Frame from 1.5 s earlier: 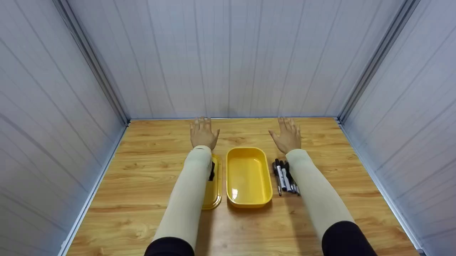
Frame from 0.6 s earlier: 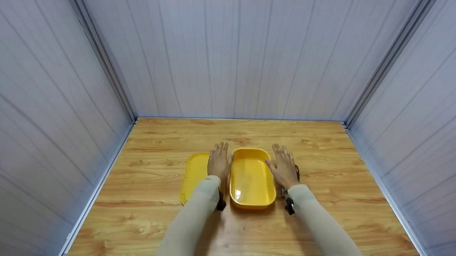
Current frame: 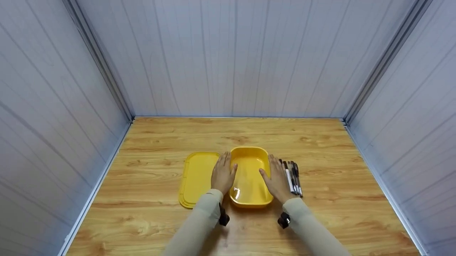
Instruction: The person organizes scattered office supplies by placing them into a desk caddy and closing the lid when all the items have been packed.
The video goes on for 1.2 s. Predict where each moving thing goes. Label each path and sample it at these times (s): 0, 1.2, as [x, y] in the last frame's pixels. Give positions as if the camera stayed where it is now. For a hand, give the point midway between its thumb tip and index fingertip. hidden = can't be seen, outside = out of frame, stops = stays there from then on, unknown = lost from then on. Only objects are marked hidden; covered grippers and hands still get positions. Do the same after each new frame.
left hand: [231, 157] [228, 166]

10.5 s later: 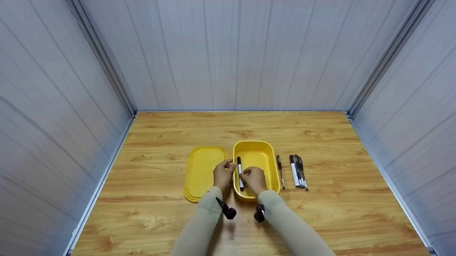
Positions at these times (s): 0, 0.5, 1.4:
right hand: [238, 173] [239, 170] [260, 148]

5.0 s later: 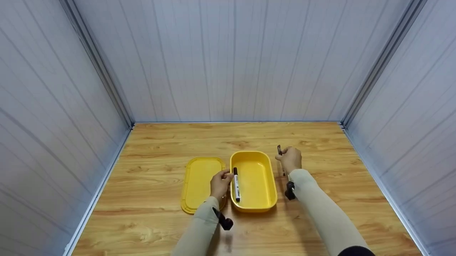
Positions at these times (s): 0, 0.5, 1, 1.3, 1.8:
slim black pen: [281, 160] [278, 158] [269, 159] [264, 160] [253, 160]
right hand: [275, 155] [271, 152] [263, 153] [257, 153] [247, 153]

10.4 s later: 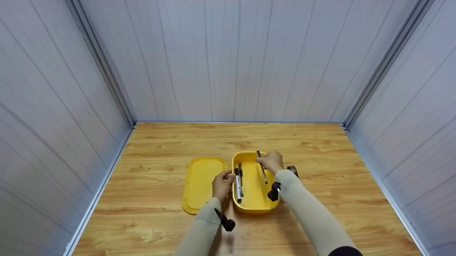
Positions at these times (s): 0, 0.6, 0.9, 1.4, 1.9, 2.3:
slim black pen: hidden [252, 169] [249, 175] [248, 180] stops

